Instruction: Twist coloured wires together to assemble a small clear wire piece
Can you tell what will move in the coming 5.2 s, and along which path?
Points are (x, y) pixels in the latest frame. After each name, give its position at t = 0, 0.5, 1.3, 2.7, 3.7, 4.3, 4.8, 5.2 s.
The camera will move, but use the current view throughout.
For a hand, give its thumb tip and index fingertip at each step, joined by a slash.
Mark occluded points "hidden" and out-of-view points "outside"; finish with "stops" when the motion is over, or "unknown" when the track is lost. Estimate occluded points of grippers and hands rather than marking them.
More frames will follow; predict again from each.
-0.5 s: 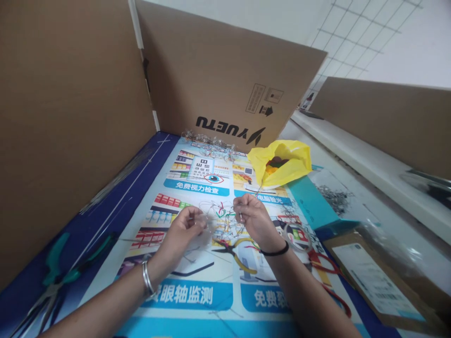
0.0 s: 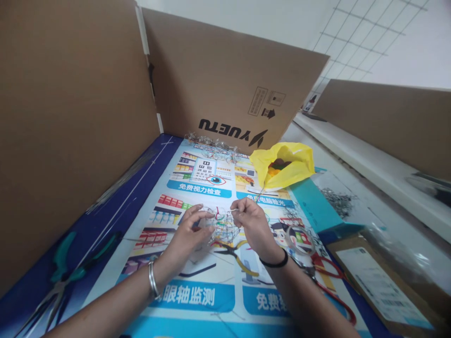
left hand: (214, 226)/(212, 219) (210, 224)/(208, 228) (208, 224)/(200, 222) (205, 228)/(201, 230) (202, 227)/(199, 228) (215, 237)/(206, 220) (203, 222)/(206, 218) (209, 225)/(210, 204)
right hand: (233, 213)/(242, 213) (234, 213)/(243, 212) (236, 212)/(243, 211) (242, 212)/(250, 215) (242, 217)/(250, 222) (236, 215)/(245, 216) (238, 214)/(247, 216) (239, 215)/(248, 215)

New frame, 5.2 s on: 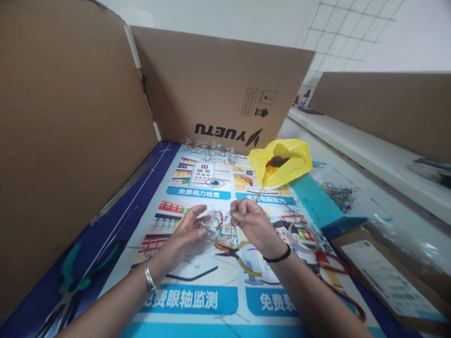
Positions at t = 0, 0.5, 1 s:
left hand: (206, 228)/(207, 208) (204, 231)/(200, 227) (204, 231)/(198, 226)

